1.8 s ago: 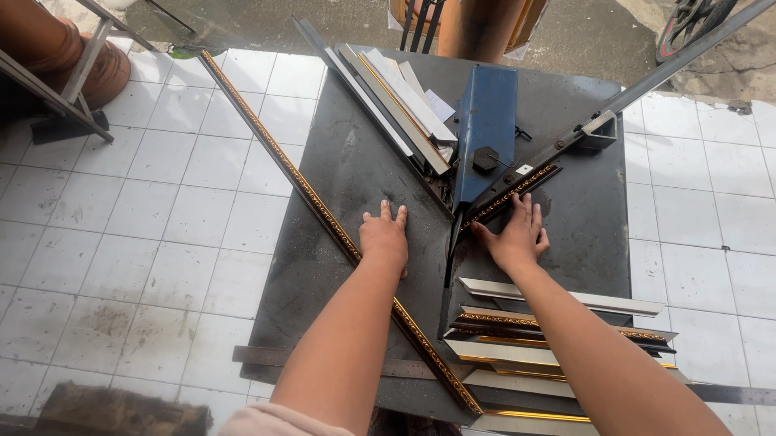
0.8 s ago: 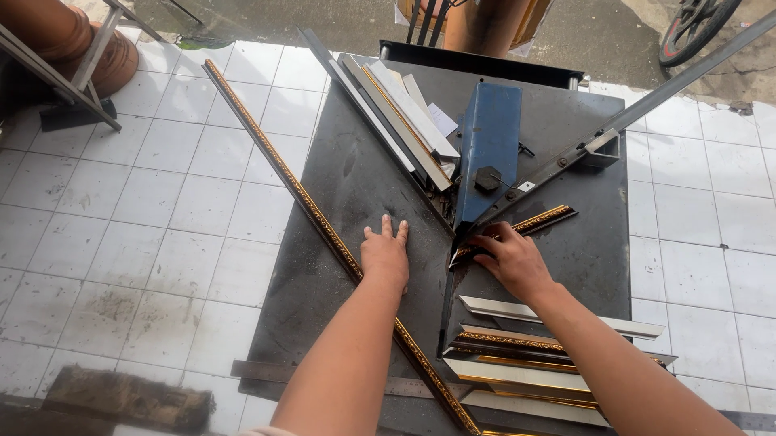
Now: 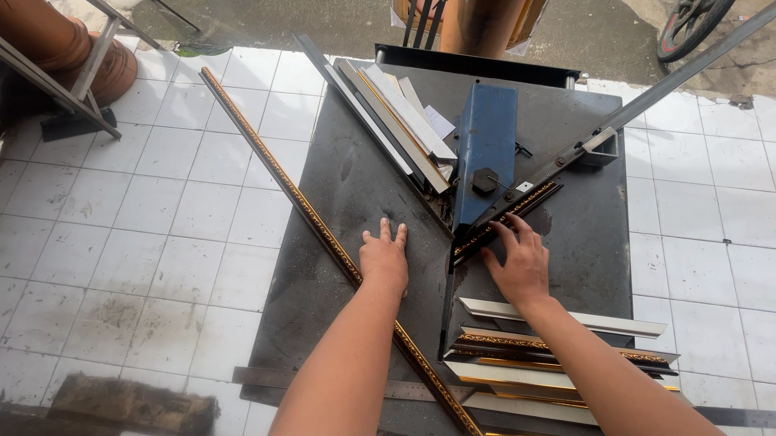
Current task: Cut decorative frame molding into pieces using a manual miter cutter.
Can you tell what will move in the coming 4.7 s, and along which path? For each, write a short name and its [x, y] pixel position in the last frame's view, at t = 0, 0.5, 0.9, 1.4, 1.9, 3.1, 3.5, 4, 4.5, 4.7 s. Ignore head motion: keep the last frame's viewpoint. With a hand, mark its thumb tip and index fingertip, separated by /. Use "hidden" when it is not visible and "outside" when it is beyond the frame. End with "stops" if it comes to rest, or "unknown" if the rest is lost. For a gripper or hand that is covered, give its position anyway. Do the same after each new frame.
short black and gold molding piece: [507, 219] [509, 217] [509, 217] [508, 216] [509, 216] [510, 212] [510, 210] [513, 180] [510, 211] [511, 211]
left hand: [395, 289]/[403, 228] [394, 286]/[404, 229] [396, 291]/[403, 228] [398, 295]/[402, 230] [400, 297]/[403, 228] [404, 291]/[405, 222] [405, 291]/[406, 222] [407, 262]/[409, 196] [404, 293]/[405, 223] [402, 292]/[405, 223]
right hand: [485, 251]/[493, 224] [483, 238]/[518, 212] [482, 240]/[518, 213] [480, 239]/[517, 213] [480, 238]/[520, 211] [482, 233]/[520, 206] [483, 232]/[521, 206] [485, 204]/[521, 180] [482, 232]/[519, 207] [480, 232]/[519, 206]

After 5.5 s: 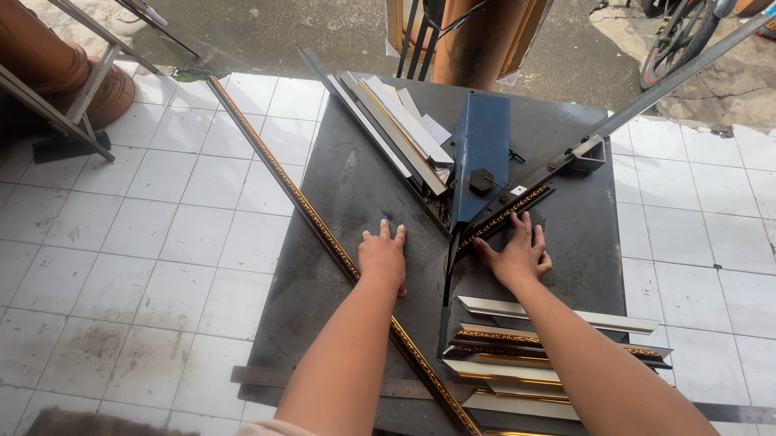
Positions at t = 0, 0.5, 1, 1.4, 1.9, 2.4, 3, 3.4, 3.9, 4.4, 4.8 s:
short black and gold molding piece: [506, 216] [503, 248] [512, 249] [512, 249] [502, 253] [503, 255] [501, 253] [498, 253] stops
metal stop clamp: [587, 154] [587, 154] [587, 154] [587, 154] [599, 186] [581, 188] [588, 186] [580, 188] [582, 192] [562, 206] [568, 207]
left hand: [401, 299]/[402, 230] [401, 295]/[392, 269] [567, 283]/[539, 253] [568, 267]/[522, 243] [543, 272]/[520, 248] [544, 265]/[520, 248] [542, 266]/[519, 249] [537, 268]/[518, 250] stops
right hand: [477, 240]/[513, 215] [474, 271]/[510, 244] [495, 286]/[510, 253] [527, 278]/[520, 272] [580, 173]/[582, 172] [556, 178]/[552, 177] [576, 170]/[580, 162] [567, 170]/[571, 159] [568, 164]/[565, 160] [546, 185]/[541, 180] [538, 197]/[544, 199]

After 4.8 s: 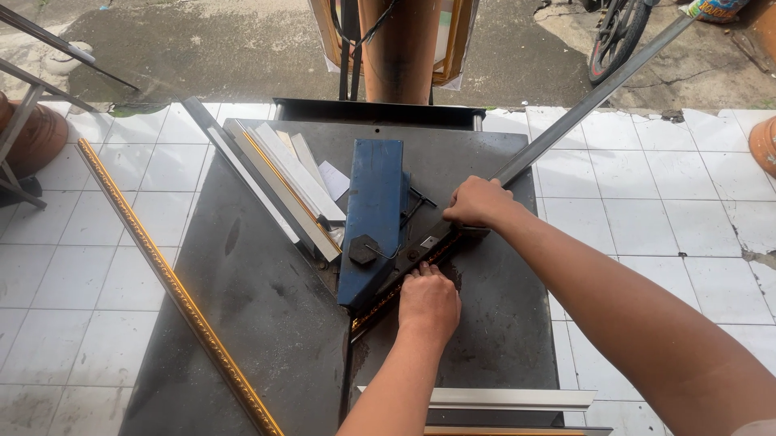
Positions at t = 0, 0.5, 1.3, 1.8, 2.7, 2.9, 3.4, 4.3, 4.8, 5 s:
short black and gold molding piece: [405, 280] [405, 277] [406, 278] [407, 278] [406, 278] [405, 281] [397, 290] [390, 290] [403, 247] [402, 235]
metal stop clamp: [474, 222] [472, 222] [470, 220] [473, 219] [471, 221] [469, 221] [432, 233] stops
left hand: [451, 292]/[431, 270] [446, 293]/[435, 272] [452, 295]/[435, 272] [457, 298]/[434, 271] [458, 301]/[433, 272] [457, 309]/[432, 272] [429, 343]/[422, 351] [269, 370]/[266, 312] [264, 315]/[274, 276] [262, 303]/[275, 264]
right hand: [443, 213]/[454, 214] [436, 222]/[467, 210] [437, 212]/[461, 208] [463, 201]/[483, 200] [464, 203]/[477, 202] [464, 194]/[474, 193] [438, 315]/[436, 302] [370, 335]/[387, 300] [404, 297]/[398, 262] [404, 283]/[399, 250]

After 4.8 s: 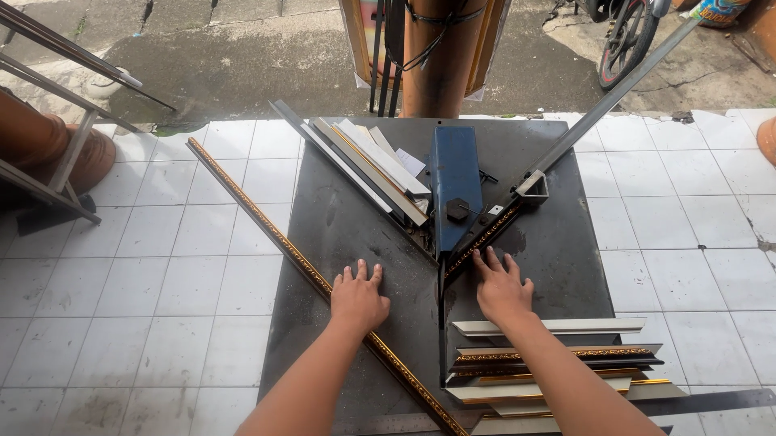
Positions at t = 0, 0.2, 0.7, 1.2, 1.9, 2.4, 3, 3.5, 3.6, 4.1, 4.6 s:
short black and gold molding piece: [481, 241] [479, 231] [483, 272] [482, 274] [482, 276] [483, 276] [483, 276] [483, 276] [483, 277] [483, 261] [481, 247]
left hand: [379, 300]/[378, 268] [377, 290]/[378, 259] [376, 347]/[376, 305] [379, 351]/[377, 303] [381, 352]/[376, 304] [381, 354]/[376, 304] [382, 352]/[375, 304] [382, 352]/[375, 304] [381, 352]/[375, 304] [382, 335]/[377, 289] [379, 313]/[377, 275]
right hand: [487, 283]/[477, 255] [485, 272]/[476, 245] [487, 323]/[477, 287] [481, 330]/[476, 287] [481, 331]/[478, 287] [482, 330]/[477, 288] [482, 331]/[477, 288] [482, 331]/[477, 288] [482, 331]/[477, 287] [482, 315]/[478, 274] [492, 295]/[476, 260]

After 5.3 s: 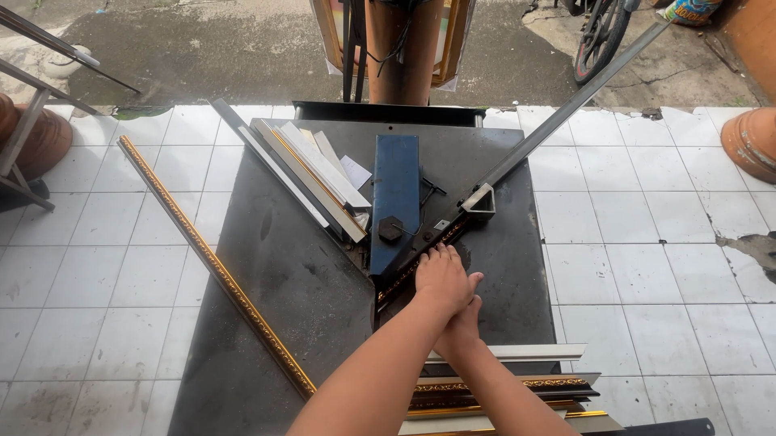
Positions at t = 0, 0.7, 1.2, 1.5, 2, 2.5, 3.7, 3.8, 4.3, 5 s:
left hand: [479, 273]/[449, 249] [450, 272]/[443, 249] stops
right hand: [456, 309]/[450, 286] [458, 204]/[462, 203] [456, 201]/[453, 198] [473, 189]/[473, 186] [475, 186]/[467, 184] [466, 186]/[460, 184] [454, 208]/[471, 200] [456, 207]/[470, 201] [475, 189]/[490, 188] [471, 187]/[480, 182]

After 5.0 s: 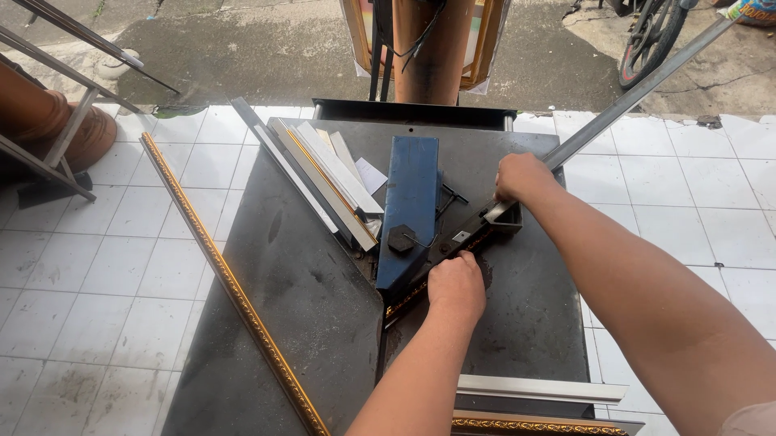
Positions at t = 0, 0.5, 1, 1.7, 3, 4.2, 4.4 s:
short black and gold molding piece: [436, 269] [438, 271] [429, 279] [469, 346] outside stops
long black and gold molding strip: [242, 302] [242, 302] [242, 302] [242, 302] [297, 254] [283, 185] [285, 188]
left hand: [466, 287]/[459, 261] [466, 290]/[458, 260] [397, 373]/[399, 379] [275, 425]/[281, 419] [307, 374]/[300, 335] [331, 307]/[332, 263] [333, 308]/[334, 266]
right hand: [494, 193]/[504, 188] [497, 195]/[502, 194] [461, 320]/[457, 354] [411, 352]/[400, 345] [355, 379]/[364, 362] [455, 310]/[485, 285] [455, 311]/[485, 284]

